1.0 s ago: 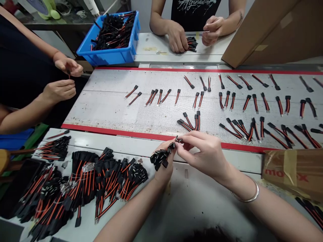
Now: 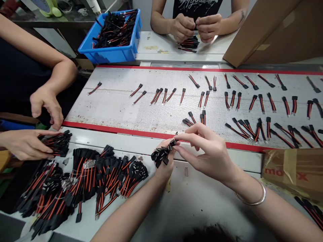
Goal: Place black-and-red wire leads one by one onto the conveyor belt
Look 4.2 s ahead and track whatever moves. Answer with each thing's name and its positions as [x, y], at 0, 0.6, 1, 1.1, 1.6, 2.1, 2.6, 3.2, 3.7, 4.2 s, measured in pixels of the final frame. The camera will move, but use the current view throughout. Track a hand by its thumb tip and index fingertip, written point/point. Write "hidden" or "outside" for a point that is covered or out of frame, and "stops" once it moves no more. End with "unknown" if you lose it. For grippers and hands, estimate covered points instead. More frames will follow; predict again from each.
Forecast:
handful of black-and-red wire leads: [164, 153] [163, 153] [163, 152] [164, 153] [166, 158] [163, 149] [161, 145] [160, 148] [159, 147] [160, 151]
black-and-red wire lead: hidden hidden hidden hidden hidden hidden hidden hidden [187, 123] [198, 121]
left hand: [174, 143]/[179, 145] [175, 144]/[180, 145] [177, 142]/[182, 146] [177, 143]/[182, 147] [178, 145]/[180, 151] [177, 139]/[180, 139] [174, 138]/[172, 137] [172, 140]/[170, 142] [171, 139]/[168, 141] [170, 140]/[173, 149]
right hand: [178, 142]/[175, 141] [179, 142]/[176, 142] [175, 146]/[171, 134] [173, 149]/[168, 140] [176, 147]/[169, 149] [174, 137]/[174, 139] [171, 132]/[175, 136] [170, 119]/[179, 126] [180, 119]/[186, 122] [168, 143]/[169, 145]

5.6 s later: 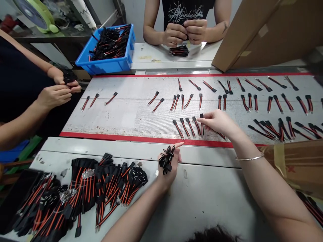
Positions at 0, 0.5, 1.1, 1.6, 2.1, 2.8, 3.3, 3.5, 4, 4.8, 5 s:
handful of black-and-red wire leads: [167, 159] [161, 153] [163, 161] [165, 165] [164, 163] [165, 162] [165, 162] [163, 158] [169, 149] [164, 162] [164, 162]
black-and-red wire lead: [202, 124] [233, 128] stops
black-and-red wire lead: hidden hidden hidden hidden hidden hidden hidden [177, 127] [184, 120] [189, 121] [189, 121]
black-and-red wire lead: hidden hidden hidden hidden hidden hidden hidden [181, 129] [185, 129] [195, 123] [195, 123]
left hand: [179, 146]/[182, 146] [173, 145]/[178, 149] [175, 146]/[179, 154] [179, 149]/[181, 158] [177, 148]/[178, 159] [178, 146]/[177, 160] [181, 146]/[179, 162] [177, 144]/[184, 150] [177, 146]/[182, 154] [178, 145]/[178, 161] [179, 145]/[176, 162]
right hand: [197, 120]/[206, 127] [178, 147]/[172, 140] [174, 149]/[171, 145] [179, 149]/[175, 152] [171, 155]/[170, 154] [171, 153]/[170, 150] [172, 157]/[173, 155] [172, 128]/[176, 130] [179, 125]/[182, 127] [177, 150]/[171, 150] [178, 150]/[170, 152]

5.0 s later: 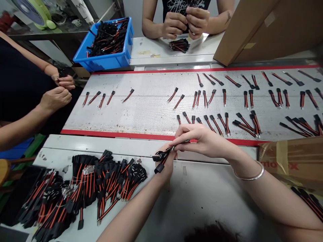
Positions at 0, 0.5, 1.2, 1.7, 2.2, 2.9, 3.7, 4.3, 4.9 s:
handful of black-and-red wire leads: [163, 159] [162, 157] [161, 158] [160, 158] [163, 161] [167, 153] [163, 147] [163, 165] [173, 157]
black-and-red wire lead: hidden hidden hidden hidden hidden [172, 119] [183, 122] stops
black-and-red wire lead: hidden hidden hidden hidden hidden [176, 114] [195, 118] stops
black-and-red wire lead: hidden hidden hidden hidden hidden [178, 124] [202, 124] stops
left hand: [177, 142]/[175, 158] [177, 142]/[174, 157] [175, 144]/[172, 159] [175, 143]/[172, 159] [177, 146]/[176, 157] [181, 143]/[176, 139] [173, 142]/[170, 147] [174, 147]/[176, 150] [178, 145]/[183, 140]
right hand: [177, 147]/[169, 149] [170, 144]/[173, 146] [168, 145]/[171, 145] [168, 146]/[171, 145] [172, 156]/[167, 148] [171, 117]/[178, 119] [180, 136]/[177, 128] [172, 149]/[164, 149] [180, 116]/[178, 118]

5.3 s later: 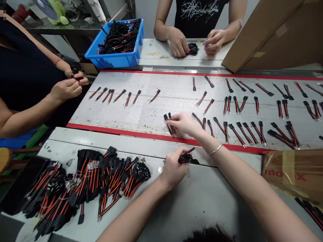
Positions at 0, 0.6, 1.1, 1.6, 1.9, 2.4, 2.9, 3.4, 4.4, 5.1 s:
handful of black-and-red wire leads: [185, 157] [174, 142] [173, 147] [174, 148] [177, 155] [181, 156] [181, 155] [182, 156] [183, 156] [185, 159]
black-and-red wire lead: [168, 124] [175, 126] stops
black-and-red wire lead: [172, 123] [178, 123] stops
black-and-red wire lead: [175, 122] [182, 122] stops
left hand: [188, 156]/[190, 156] [177, 145]/[180, 147] [181, 149]/[178, 149] [180, 150]/[177, 152] [180, 157]/[182, 154] [183, 156]/[186, 156] [183, 154]/[188, 154] [183, 154]/[189, 155] [189, 160]/[185, 171] [192, 165]/[190, 174]
right hand: [167, 123]/[175, 127] [183, 120]/[182, 120] [179, 150]/[174, 148] [180, 152]/[172, 151] [176, 163]/[173, 157] [176, 161]/[170, 158] [178, 148]/[179, 156] [178, 150]/[179, 156] [191, 148]/[179, 143] [191, 155]/[184, 151]

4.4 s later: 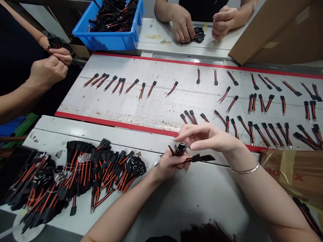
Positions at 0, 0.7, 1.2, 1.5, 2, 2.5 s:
handful of black-and-red wire leads: [181, 152] [184, 156] [184, 155] [184, 156] [193, 169] [189, 155]
left hand: [187, 157]/[182, 167] [190, 162]/[187, 170] [191, 163]/[193, 161] [191, 163]/[191, 166] [202, 172]/[192, 181] [195, 159]/[192, 168]
right hand: [191, 145]/[177, 139] [191, 153]/[184, 148] [190, 149]/[184, 148] [191, 150]/[184, 148] [221, 203]/[176, 157] [186, 159]/[177, 159]

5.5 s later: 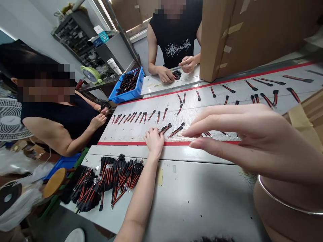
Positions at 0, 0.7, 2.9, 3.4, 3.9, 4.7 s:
thick bundle of black-and-red wire leads: [136, 172] [136, 172] [136, 172] [144, 168] [149, 161] [150, 165]
left hand: [162, 133]/[161, 132] [166, 134]/[168, 135] [129, 179]/[133, 174] [144, 178]/[144, 167] [155, 151]/[157, 157] [154, 155]/[154, 159]

